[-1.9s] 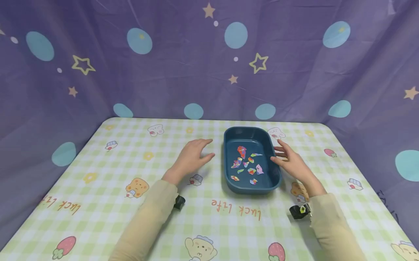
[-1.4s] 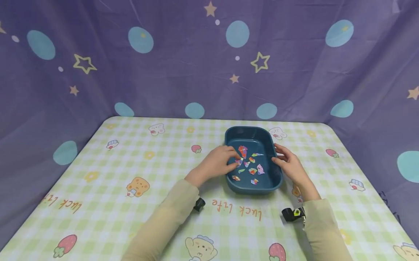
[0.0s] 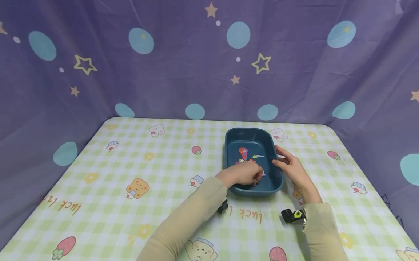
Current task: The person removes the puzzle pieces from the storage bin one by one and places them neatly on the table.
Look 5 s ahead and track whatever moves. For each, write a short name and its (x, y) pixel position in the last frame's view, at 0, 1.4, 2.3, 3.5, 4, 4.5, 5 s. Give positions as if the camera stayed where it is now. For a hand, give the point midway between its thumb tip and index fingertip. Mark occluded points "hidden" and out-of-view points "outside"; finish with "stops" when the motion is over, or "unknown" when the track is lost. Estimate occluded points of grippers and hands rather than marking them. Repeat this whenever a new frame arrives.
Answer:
small round pink and blue puzzle piece: (256, 183) (218, 147) (207, 150) stops
left hand: (252, 183) (215, 144) (204, 146) (201, 145) (212, 147) (234, 157) (234, 177)

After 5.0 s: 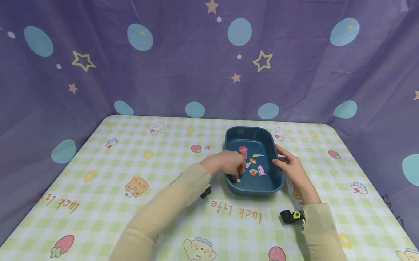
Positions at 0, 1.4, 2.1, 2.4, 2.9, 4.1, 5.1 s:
orange and white puzzle piece: (237, 180) (249, 175) (245, 153) (234, 141) (208, 136) (200, 145) (200, 144)
left hand: (234, 176) (243, 177) (240, 154) (228, 142) (203, 136) (194, 144) (195, 141)

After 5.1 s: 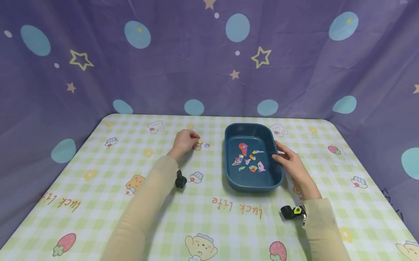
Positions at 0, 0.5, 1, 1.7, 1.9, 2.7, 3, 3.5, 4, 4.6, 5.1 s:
pink and lilac puzzle piece: (261, 167) (261, 167) (261, 167) (261, 167) (261, 168) (261, 170) (260, 170) (260, 168) (257, 158) (240, 143) (216, 137)
left hand: (194, 139) (218, 137) (246, 149) (259, 163) (260, 166) (258, 171) (256, 172) (257, 168) (252, 157) (234, 142) (209, 136)

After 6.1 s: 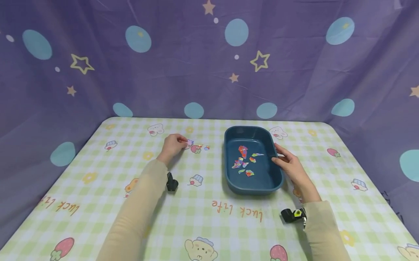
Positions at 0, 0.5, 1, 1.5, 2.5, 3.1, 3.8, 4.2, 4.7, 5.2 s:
red-orange and green puzzle piece: (249, 173) (249, 173) (249, 173) (249, 173) (249, 173) (250, 173) (252, 173) (255, 167) (252, 159) (238, 145)
left hand: (182, 143) (183, 144) (190, 139) (217, 140) (249, 166) (247, 175) (247, 173) (251, 168) (247, 157) (234, 143)

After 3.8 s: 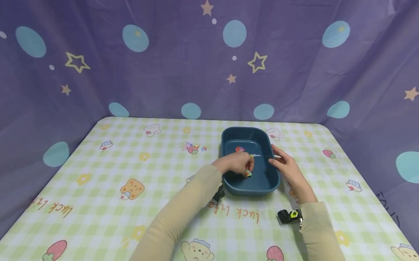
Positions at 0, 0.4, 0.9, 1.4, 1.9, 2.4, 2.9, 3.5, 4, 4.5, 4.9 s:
red-orange and green puzzle piece: (249, 174) (252, 168) (250, 159) (236, 145) (216, 141) (191, 138) (179, 143) (179, 145) stops
left hand: (244, 174) (248, 168) (244, 158) (231, 144) (210, 139) (187, 136) (174, 141) (173, 143) (173, 144) (176, 139) (193, 137)

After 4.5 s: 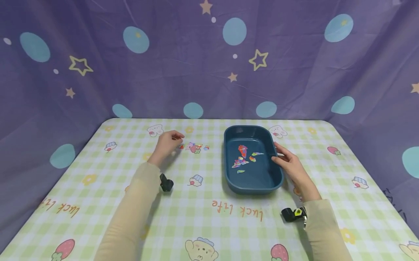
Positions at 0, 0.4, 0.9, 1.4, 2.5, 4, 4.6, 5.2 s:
thin green puzzle piece: (241, 172) (241, 172) (241, 172) (241, 172) (242, 172) (233, 151) (206, 144) (181, 142)
left hand: (178, 139) (196, 136) (223, 145) (239, 157) (238, 173) (229, 153) (201, 144) (177, 142)

